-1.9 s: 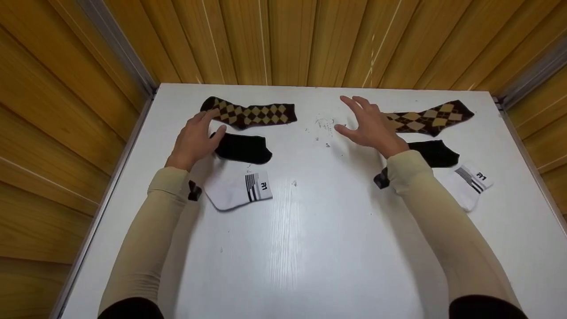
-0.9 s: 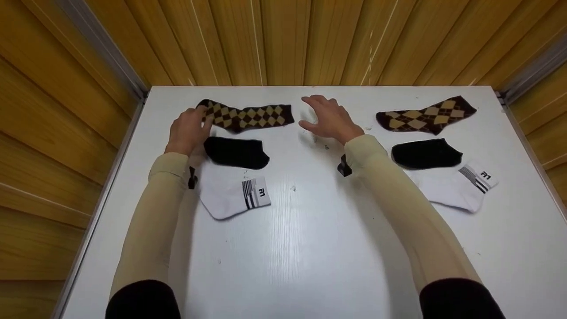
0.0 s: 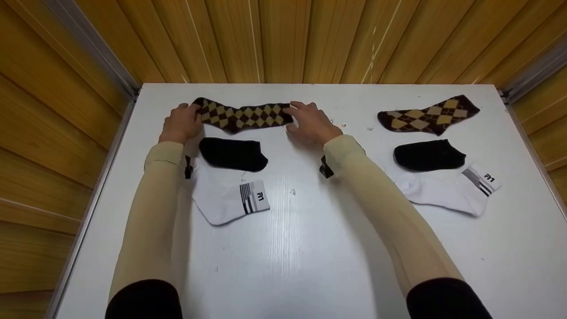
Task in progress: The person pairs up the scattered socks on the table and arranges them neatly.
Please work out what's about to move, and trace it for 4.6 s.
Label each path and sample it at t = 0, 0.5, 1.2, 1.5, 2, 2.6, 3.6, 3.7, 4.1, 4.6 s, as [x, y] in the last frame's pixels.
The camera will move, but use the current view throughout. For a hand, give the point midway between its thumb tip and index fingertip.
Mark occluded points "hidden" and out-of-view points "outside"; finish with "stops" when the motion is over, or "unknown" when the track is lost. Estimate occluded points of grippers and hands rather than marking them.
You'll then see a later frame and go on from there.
right hand: [291, 121] [291, 123] [291, 123] [292, 126] [291, 123] [291, 124] [296, 109] [297, 108] [303, 111] [303, 111]

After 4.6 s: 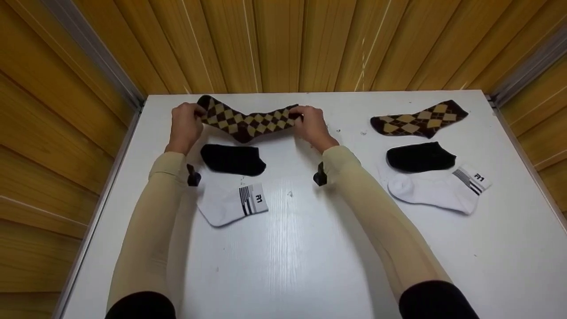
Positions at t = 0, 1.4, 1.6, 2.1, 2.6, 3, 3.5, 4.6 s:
brown argyle sock with small diamonds: [247, 125] [257, 126] [257, 128] [259, 130] [262, 134] [267, 137] [273, 144] [289, 157]
left hand: [205, 116] [214, 119] [214, 121] [215, 125] [218, 128] [222, 132] [228, 137] [243, 149]
right hand: [299, 118] [312, 121] [313, 122] [315, 125] [319, 127] [324, 131] [331, 136] [350, 150]

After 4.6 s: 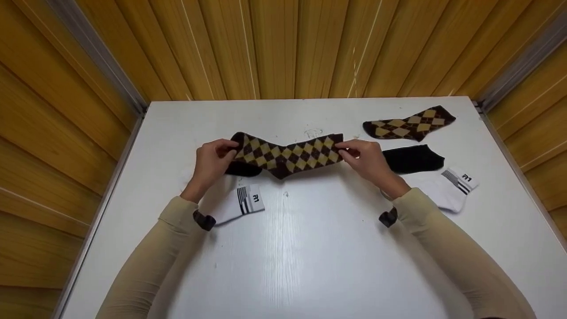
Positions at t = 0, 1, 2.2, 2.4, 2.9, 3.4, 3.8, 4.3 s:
brown argyle sock with small diamonds: [285, 159] [300, 175] [316, 194] [317, 196] [319, 199] stops
left hand: [242, 151] [257, 170] [273, 187] [274, 189] [275, 194] [277, 197] stops
right hand: [343, 152] [360, 168] [377, 187] [378, 188] [378, 193] [379, 196] stops

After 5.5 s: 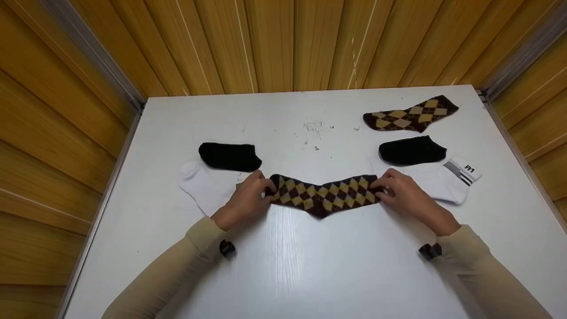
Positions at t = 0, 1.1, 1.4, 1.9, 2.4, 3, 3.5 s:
left hand: [277, 198] [285, 187] [294, 181] [314, 171] [332, 160] [348, 150] [357, 144]
right hand: [379, 194] [385, 184] [389, 179] [397, 167] [405, 151] [417, 140] [427, 134]

